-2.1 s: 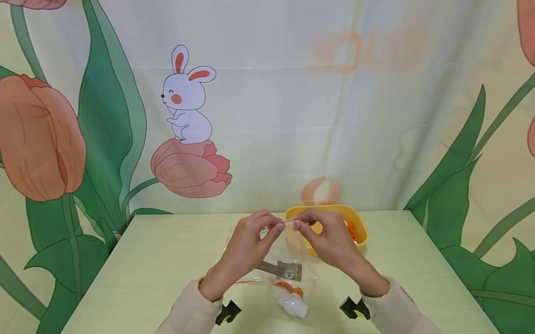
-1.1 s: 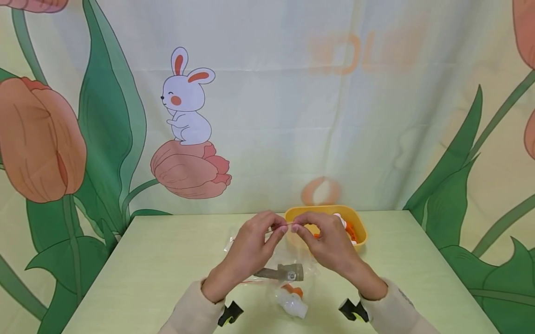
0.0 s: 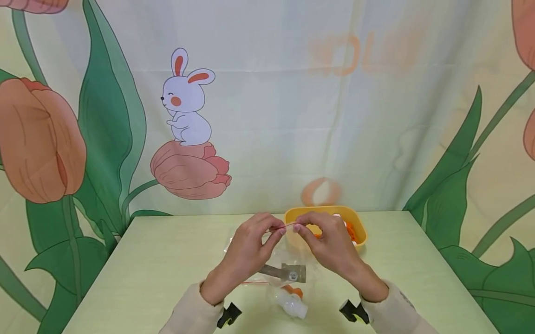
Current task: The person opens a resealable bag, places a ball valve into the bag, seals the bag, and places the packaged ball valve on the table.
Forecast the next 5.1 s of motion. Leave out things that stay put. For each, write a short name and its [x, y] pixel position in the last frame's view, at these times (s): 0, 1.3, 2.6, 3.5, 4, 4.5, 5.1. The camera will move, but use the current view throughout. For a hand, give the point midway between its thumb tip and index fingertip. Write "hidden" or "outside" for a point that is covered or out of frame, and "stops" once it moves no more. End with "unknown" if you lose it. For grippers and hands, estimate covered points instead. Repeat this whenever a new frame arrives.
left hand: [278, 224] [269, 225] [270, 225] [266, 226] [264, 226] [263, 227] [260, 227]
right hand: [284, 221] [285, 219] [290, 220] [293, 220] stops

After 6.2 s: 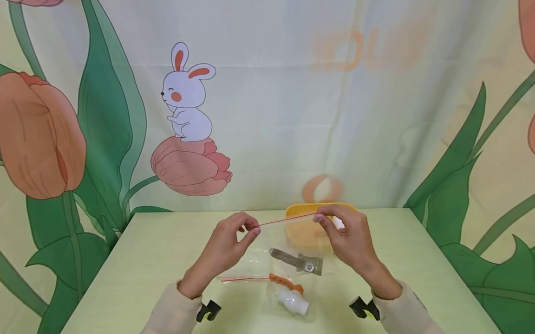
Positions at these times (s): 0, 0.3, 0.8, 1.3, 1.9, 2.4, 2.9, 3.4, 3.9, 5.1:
clear zip bag containing a metal ball valve: [292, 250] [291, 249] [291, 249] [291, 254] [290, 248] [286, 251] [279, 252] [271, 256] [258, 256] [252, 282]
left hand: [254, 224] [254, 223] [253, 222] [265, 225] [261, 222] [255, 221] [255, 220] [252, 221] [242, 225] [239, 251]
right hand: [304, 212] [305, 211] [306, 210] [305, 213] [307, 212] [306, 213] [306, 217] [301, 222] [292, 227] [298, 250]

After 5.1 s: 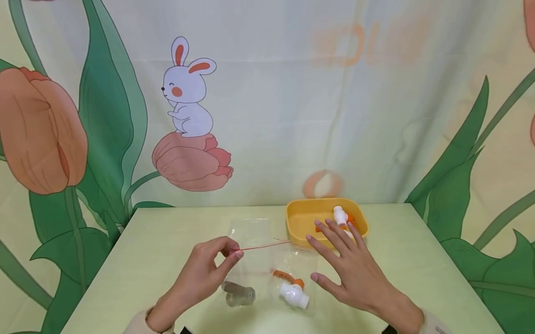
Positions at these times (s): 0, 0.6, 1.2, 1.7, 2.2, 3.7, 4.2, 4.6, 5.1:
left hand: [239, 246] [238, 244] [229, 231] [234, 227] [241, 225] [234, 238] [233, 247] [231, 255] [229, 262]

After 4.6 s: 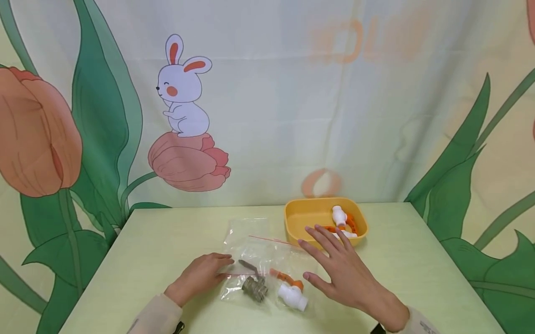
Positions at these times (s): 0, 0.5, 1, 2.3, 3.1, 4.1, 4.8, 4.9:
empty clear zip bag with red seal: [246, 244] [246, 244] [244, 244] [241, 243] [230, 236] [250, 209] [264, 204] [267, 204]
left hand: [229, 256] [227, 263] [226, 259] [221, 240] [215, 218] [232, 203] [246, 206] [247, 206]

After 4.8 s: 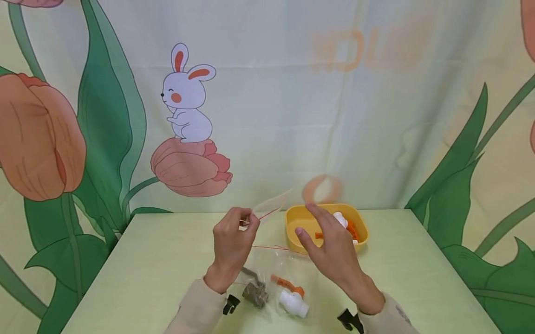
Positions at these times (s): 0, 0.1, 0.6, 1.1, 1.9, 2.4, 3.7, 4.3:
empty clear zip bag with red seal: [266, 208] [269, 208] [281, 212] [289, 222] [285, 228] [283, 229] [271, 234] [264, 231]
left hand: [248, 210] [249, 211] [259, 214] [272, 220] [271, 220] [260, 217] [256, 222] [248, 221]
right hand: [291, 213] [290, 210] [281, 209] [285, 209] [282, 215] [291, 217] [299, 211] [309, 208]

